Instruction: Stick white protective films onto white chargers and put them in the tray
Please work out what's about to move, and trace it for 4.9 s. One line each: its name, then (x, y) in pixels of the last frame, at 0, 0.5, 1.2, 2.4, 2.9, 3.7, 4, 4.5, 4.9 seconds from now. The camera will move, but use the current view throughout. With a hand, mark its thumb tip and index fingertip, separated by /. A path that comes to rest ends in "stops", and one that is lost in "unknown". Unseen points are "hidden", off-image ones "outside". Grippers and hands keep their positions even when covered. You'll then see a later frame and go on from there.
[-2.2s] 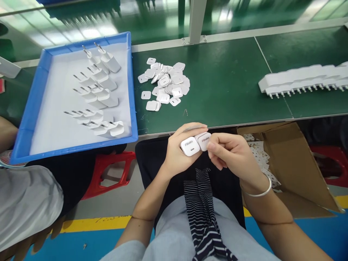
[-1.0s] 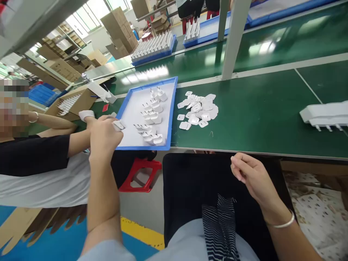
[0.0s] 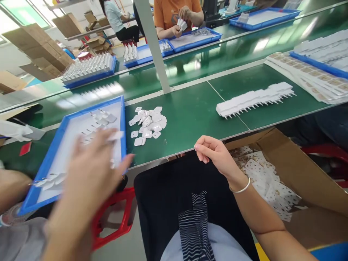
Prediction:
small stack of white films: (115, 136) (181, 153) (182, 159) (178, 154) (179, 154) (184, 150) (185, 154) (185, 159) (174, 156)
left hand: (150, 159)/(141, 147) (179, 160)/(184, 152) (180, 181)/(184, 175) (191, 178)/(192, 172) (192, 176)/(193, 172) (190, 162)/(196, 166) (189, 163)/(197, 174) (187, 169)/(194, 183) (186, 165)/(193, 165)
right hand: (194, 145)/(198, 152) (183, 144)/(186, 150) (183, 157)/(179, 156) (183, 151)/(185, 154) (183, 150)/(179, 149) (191, 144)/(188, 143) (189, 151)/(187, 153) (187, 156)/(189, 160) (193, 143)/(197, 147)

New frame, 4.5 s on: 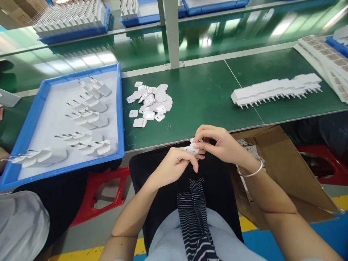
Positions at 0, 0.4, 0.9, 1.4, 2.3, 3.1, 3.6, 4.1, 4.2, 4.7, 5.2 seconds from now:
pair of white chargers: (240, 96) (240, 96) (240, 96) (240, 96) (240, 96) (235, 97) (198, 151) (198, 163) (199, 164) (197, 170) (189, 154)
small stack of white films: (191, 148) (179, 144) (188, 142) (189, 141) (194, 143) (185, 134) (184, 131) (189, 146) (189, 147) (190, 150) (175, 141)
left hand: (192, 158)/(199, 174) (191, 154)/(199, 155) (206, 160)/(207, 159) (206, 156)/(208, 156) (199, 153)/(194, 166) (201, 144)/(201, 148) (215, 173)/(206, 128) (215, 177)/(208, 163) (215, 178)/(206, 169) (210, 189)/(208, 169) (199, 158)/(196, 145)
right hand: (194, 144)/(196, 149) (203, 132)/(205, 136) (192, 141)/(193, 145) (193, 141)/(192, 146) (196, 141)/(187, 136) (226, 102)/(241, 95) (217, 154)/(197, 140) (200, 140)/(205, 138) (194, 149)/(198, 145) (195, 146)/(188, 149) (212, 136)/(214, 133)

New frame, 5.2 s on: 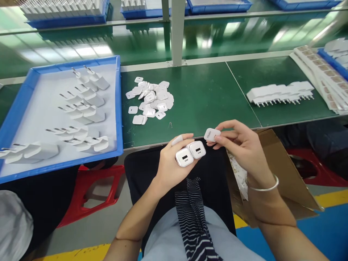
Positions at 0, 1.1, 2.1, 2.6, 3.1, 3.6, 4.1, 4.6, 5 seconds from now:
pair of white chargers: (190, 153) (187, 152) (189, 155) (188, 154) (186, 152) (197, 173) (197, 172) (193, 167) (188, 154)
small stack of white films: (177, 140) (172, 141) (173, 143) (173, 142) (173, 141) (188, 154) (186, 153) (184, 149) (175, 142)
white protective film: (212, 135) (201, 150) (197, 151) (196, 149) (192, 147) (205, 173) (204, 172) (201, 167) (195, 150)
white protective film: hidden hidden hidden hidden hidden hidden hidden (197, 145) (203, 139)
left hand: (201, 157)/(198, 145) (190, 151)/(191, 138) (189, 153)/(192, 140) (190, 152)/(192, 140) (196, 153)/(192, 141) (202, 177)/(206, 169) (201, 178)/(204, 169) (200, 174)/(202, 161) (195, 155)/(193, 144)
right hand: (214, 136)/(217, 133) (204, 151)/(205, 140) (198, 151)/(202, 144) (197, 151)/(205, 148) (193, 152)/(202, 148) (186, 150)/(185, 155) (190, 151)/(185, 153) (200, 142)/(202, 144) (208, 140)/(209, 136)

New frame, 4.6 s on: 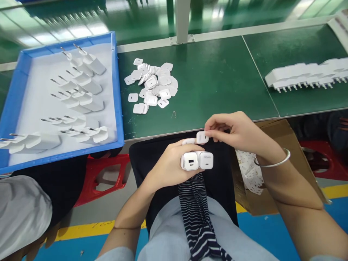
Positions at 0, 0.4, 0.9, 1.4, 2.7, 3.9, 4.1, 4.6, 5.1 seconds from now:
pair of white chargers: (197, 161) (192, 146) (196, 144) (196, 147) (198, 147) (197, 151) (196, 151) (197, 153) (203, 179)
small stack of white films: (189, 141) (178, 133) (182, 130) (185, 133) (186, 133) (184, 135) (184, 135) (187, 137) (196, 154)
white protective film: (206, 160) (201, 143) hidden hidden hidden (208, 148) (208, 148) (209, 151) (213, 184)
white protective film: (202, 137) (211, 130) (195, 151) (194, 151) (193, 149) (189, 153) (188, 154) (189, 155) (194, 177)
left hand: (204, 168)/(207, 154) (200, 148)/(199, 136) (202, 146)/(202, 133) (200, 147)/(202, 135) (200, 147)/(206, 137) (206, 151)/(208, 140) (206, 152)/(208, 140) (206, 155)/(210, 144) (207, 186)/(217, 174)
right hand: (206, 134)/(208, 137) (216, 132)/(217, 127) (202, 153)/(197, 142) (200, 153)/(196, 143) (199, 154)/(200, 138) (193, 164)/(186, 150) (192, 166)/(184, 151) (195, 171)/(184, 161) (194, 149)/(193, 154)

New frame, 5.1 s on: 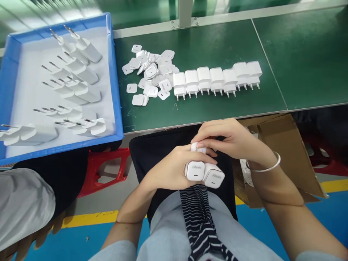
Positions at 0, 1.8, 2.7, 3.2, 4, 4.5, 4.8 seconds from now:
pair of white chargers: (204, 173) hidden (25, 101) stops
pair of white chargers: (247, 72) (244, 70) (241, 145) (210, 166) (207, 152) (202, 148) (201, 149)
small stack of white films: (197, 148) outside (189, 113) (203, 136) (192, 132) (186, 131) (185, 133)
white protective film: hidden hidden hidden hidden (240, 118) (219, 145) (211, 144)
left hand: (208, 180)/(219, 168) (21, 67)/outside (226, 175)/(215, 109) (223, 180)/(234, 148) (213, 157)/(219, 139) (206, 148)/(212, 132) (200, 147)/(209, 131)
right hand: (196, 143)/(194, 147) (231, 70)/(251, 53) (258, 151)/(205, 119) (231, 172)/(196, 131) (245, 117)/(242, 111) (223, 142)/(222, 135) (217, 144)/(215, 137)

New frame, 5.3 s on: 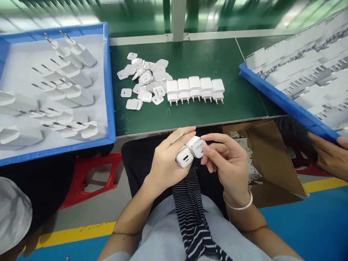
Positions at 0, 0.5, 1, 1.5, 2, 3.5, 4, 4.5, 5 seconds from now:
pair of white chargers: (190, 152) (191, 152) (191, 153) (192, 152) (186, 149) (190, 167) (184, 153) stops
small stack of white films: (177, 138) (177, 139) (179, 139) (181, 139) (176, 133) (182, 146) (176, 138) stops
white protective film: (199, 148) (199, 148) (199, 148) (199, 147) (194, 147) (197, 168) (192, 154) hidden hidden
white protective film: hidden hidden hidden hidden hidden hidden (190, 142) (180, 155) (180, 154)
left hand: (190, 151)/(200, 137) (190, 151)/(200, 136) (191, 151)/(201, 137) (189, 151)/(201, 136) (201, 154)/(202, 139) (188, 169)/(202, 159) (188, 159)/(195, 153) (190, 156)/(195, 155) (189, 156)/(191, 157)
right hand: (202, 146)/(202, 140) (202, 146)/(200, 140) (200, 147)/(201, 140) (199, 148)/(200, 141) (192, 150)/(197, 141) (184, 141)/(185, 146) (194, 137)/(193, 139) (181, 151)/(183, 154) (180, 151)/(182, 154)

